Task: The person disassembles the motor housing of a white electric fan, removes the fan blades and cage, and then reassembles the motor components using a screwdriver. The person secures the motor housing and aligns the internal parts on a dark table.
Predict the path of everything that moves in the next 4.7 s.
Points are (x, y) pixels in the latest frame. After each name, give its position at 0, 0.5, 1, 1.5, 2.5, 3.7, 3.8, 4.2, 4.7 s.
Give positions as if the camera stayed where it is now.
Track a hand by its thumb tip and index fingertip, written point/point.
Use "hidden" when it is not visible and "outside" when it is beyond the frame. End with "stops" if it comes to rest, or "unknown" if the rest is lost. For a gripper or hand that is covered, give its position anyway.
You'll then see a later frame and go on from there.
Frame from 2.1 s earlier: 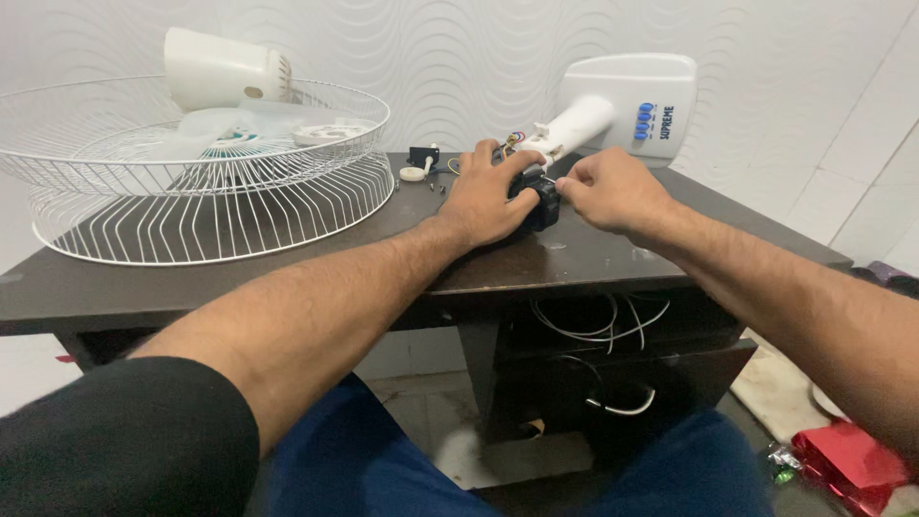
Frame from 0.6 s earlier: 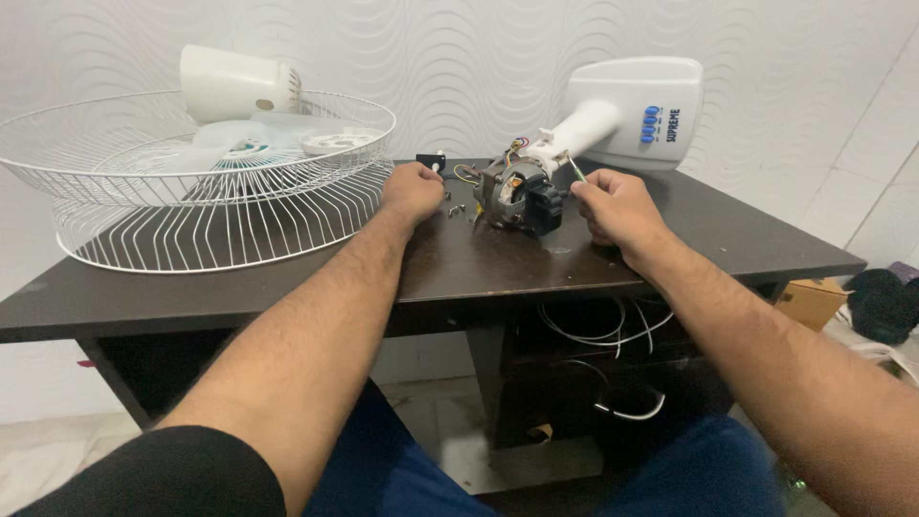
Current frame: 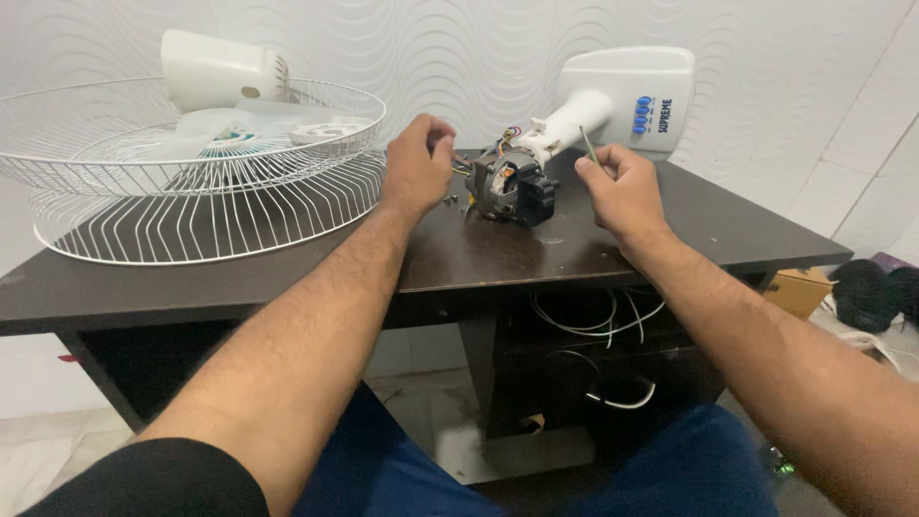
green-handled screwdriver: (593, 154) (581, 172) (616, 150) (615, 156) (548, 126) stops
white fan stand with exposed motor: (572, 122) (572, 122) (577, 118) (578, 115) (607, 115) (605, 114) stops
left hand: (448, 141)/(448, 135) (552, 166)/(570, 121) (526, 211)/(521, 135) (523, 182)/(504, 136) (480, 134)/(469, 114) (487, 138)/(473, 115) stops
right hand: (579, 162)/(582, 167) (555, 174)/(557, 161) (595, 149)/(597, 154) (591, 161)/(594, 158) (521, 140)/(520, 133) (522, 143)/(527, 154) (521, 141)/(527, 154) (525, 138)/(535, 156) (522, 140)/(530, 162)

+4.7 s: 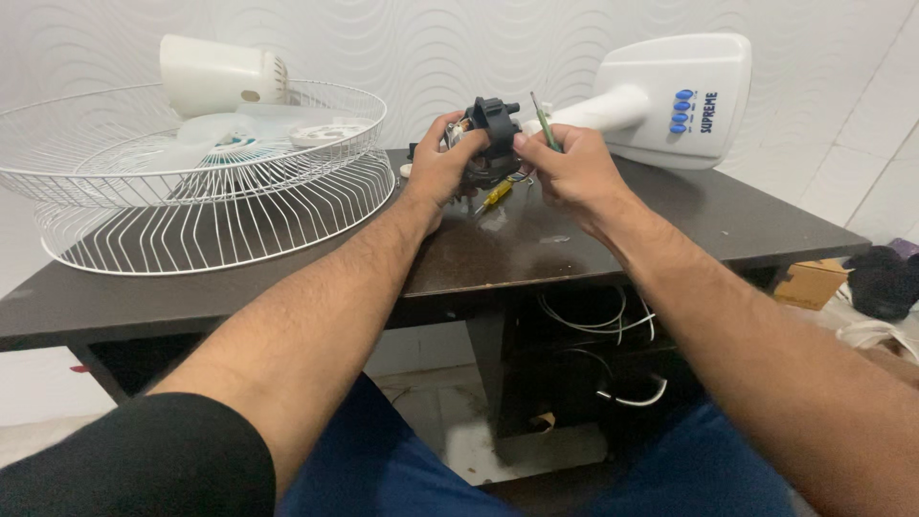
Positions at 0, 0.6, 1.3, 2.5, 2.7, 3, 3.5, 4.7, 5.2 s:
green-handled screwdriver: (547, 128) (546, 136) (539, 142) (563, 168) (562, 167) (560, 168) (536, 160) (534, 167) (540, 180)
left hand: (485, 137)/(470, 116) (484, 134)/(470, 116) (489, 141)/(471, 119) (483, 149)/(469, 123) (485, 150)/(470, 122) (485, 148)/(471, 120) (484, 154)/(469, 124) (489, 163)/(477, 127) (491, 167)/(478, 128)
right hand: (519, 138)/(527, 160) (520, 135)/(525, 149) (522, 142)/(524, 161) (556, 169)/(555, 159) (553, 169)/(552, 160) (552, 169)/(552, 159) (547, 153)/(564, 152) (552, 162)/(576, 172) (553, 172)/(571, 190)

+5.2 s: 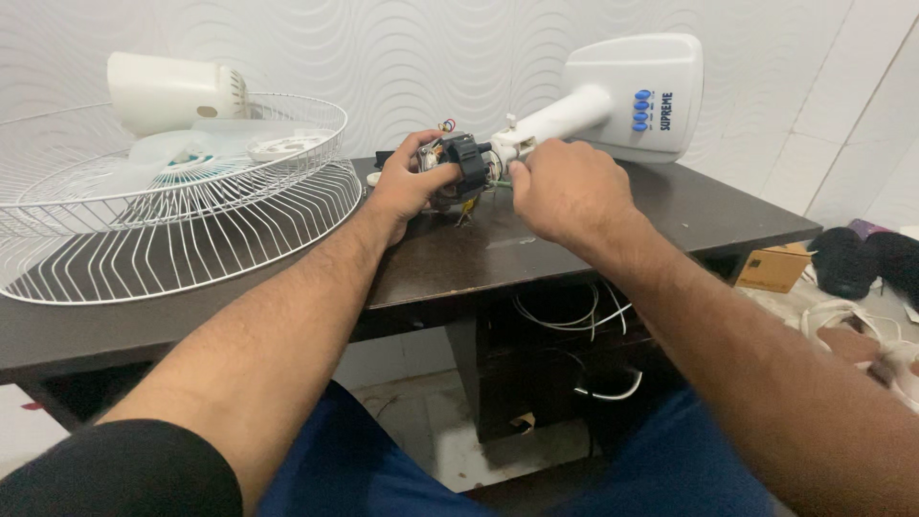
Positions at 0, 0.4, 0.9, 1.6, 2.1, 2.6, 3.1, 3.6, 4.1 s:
green-handled screwdriver: (505, 182) (513, 187) (504, 188) (520, 195) (506, 188) (516, 190) (504, 191) stops
right hand: (517, 174)/(536, 191) (509, 184)/(536, 193) (512, 182)/(536, 188) (512, 195)/(540, 193) (516, 188)/(542, 188) (509, 195)/(536, 178) (515, 192)/(542, 205) (514, 196)/(538, 188) (515, 179)/(538, 185)

